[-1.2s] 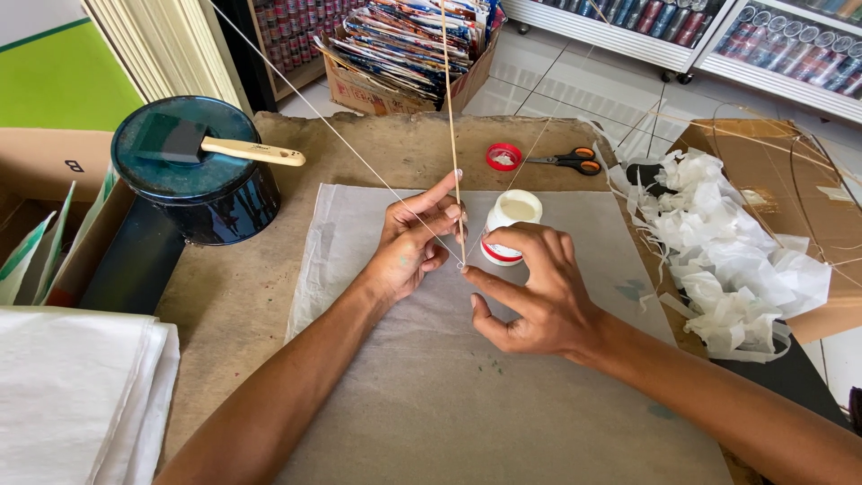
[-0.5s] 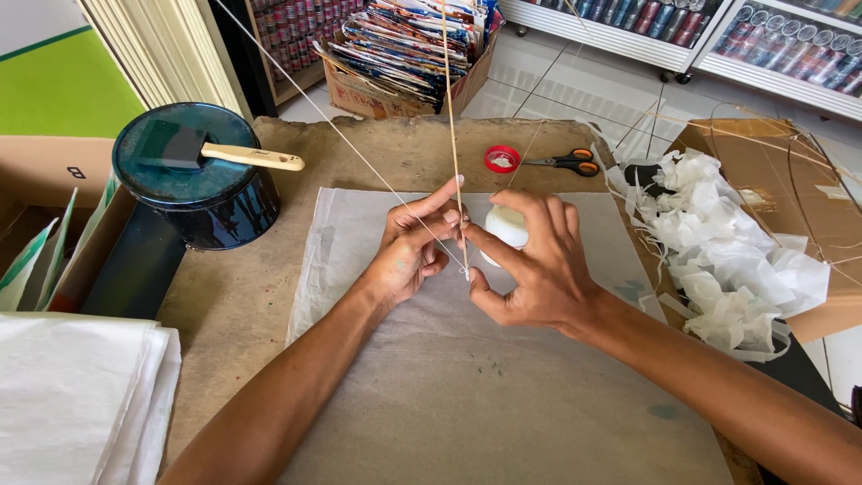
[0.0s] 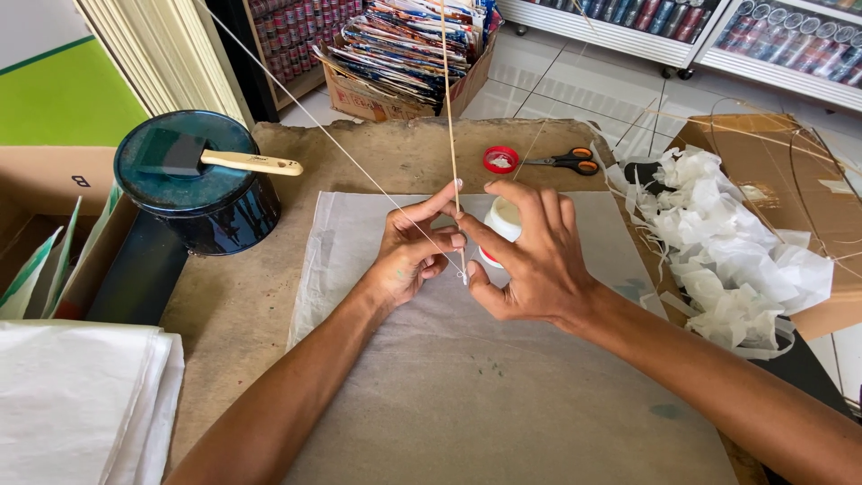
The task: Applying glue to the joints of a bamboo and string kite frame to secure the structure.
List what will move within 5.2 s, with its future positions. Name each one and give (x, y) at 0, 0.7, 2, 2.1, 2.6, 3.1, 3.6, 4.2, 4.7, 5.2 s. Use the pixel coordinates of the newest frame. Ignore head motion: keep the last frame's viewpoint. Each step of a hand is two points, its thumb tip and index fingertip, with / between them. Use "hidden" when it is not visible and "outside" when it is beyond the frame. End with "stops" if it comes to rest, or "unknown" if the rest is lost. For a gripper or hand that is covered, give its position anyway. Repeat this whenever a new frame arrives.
bamboo and string kite frame: (448, 94) (456, 81) (475, 94) (477, 102) (473, 164) (462, 275) (462, 310) (451, 305) (442, 308) (440, 309)
left hand: (462, 242)/(459, 182) (466, 252)/(468, 188) (463, 268)/(476, 201) (456, 266)/(476, 202) (459, 164)/(467, 140) (445, 242)/(461, 224) (425, 223)/(435, 209) (408, 203)/(414, 194) (406, 199)/(416, 201) (398, 202)/(411, 198)
right hand: (474, 262)/(461, 219) (483, 211)/(471, 165) (477, 138)/(483, 103) (480, 142)/(488, 108) (480, 238)/(490, 192) (474, 345)/(475, 302) (466, 368)/(478, 348) (461, 374)/(464, 342) (449, 372)/(453, 331) (445, 290)/(435, 251)

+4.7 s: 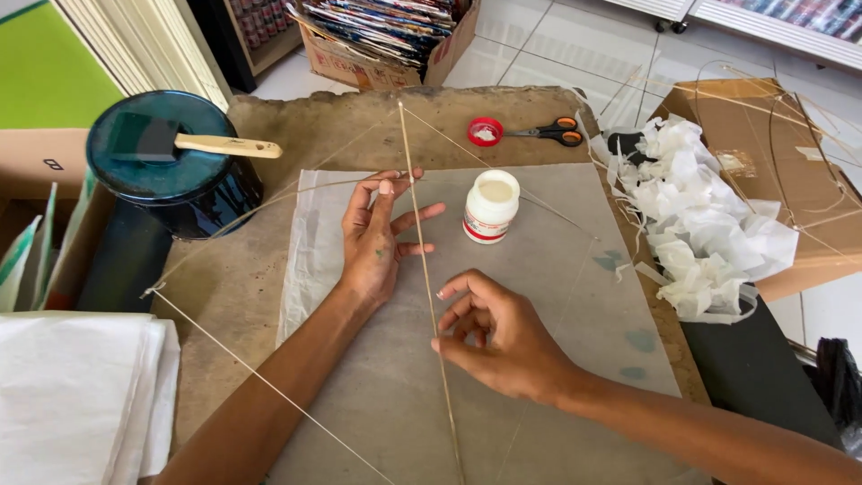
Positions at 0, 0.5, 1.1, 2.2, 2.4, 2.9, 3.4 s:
bamboo and string kite frame: (428, 286) (427, 285) (426, 285) (421, 279) (422, 279) (443, 308) (452, 319)
white glue jar with red label: (490, 207) (490, 207) (490, 207) (490, 206) (489, 211) (491, 205) (503, 195)
left hand: (389, 181)/(400, 181) (383, 182)/(395, 177) (379, 184)/(395, 178) (375, 183)/(391, 176) (377, 184)/(393, 175) (422, 206)/(417, 224) (454, 202)/(459, 188)
right hand: (436, 345)/(439, 306) (430, 270)/(419, 232) (495, 225)/(496, 188) (483, 229)/(484, 192) (483, 233)/(484, 193) (487, 231)/(493, 183) (494, 218)/(511, 159)

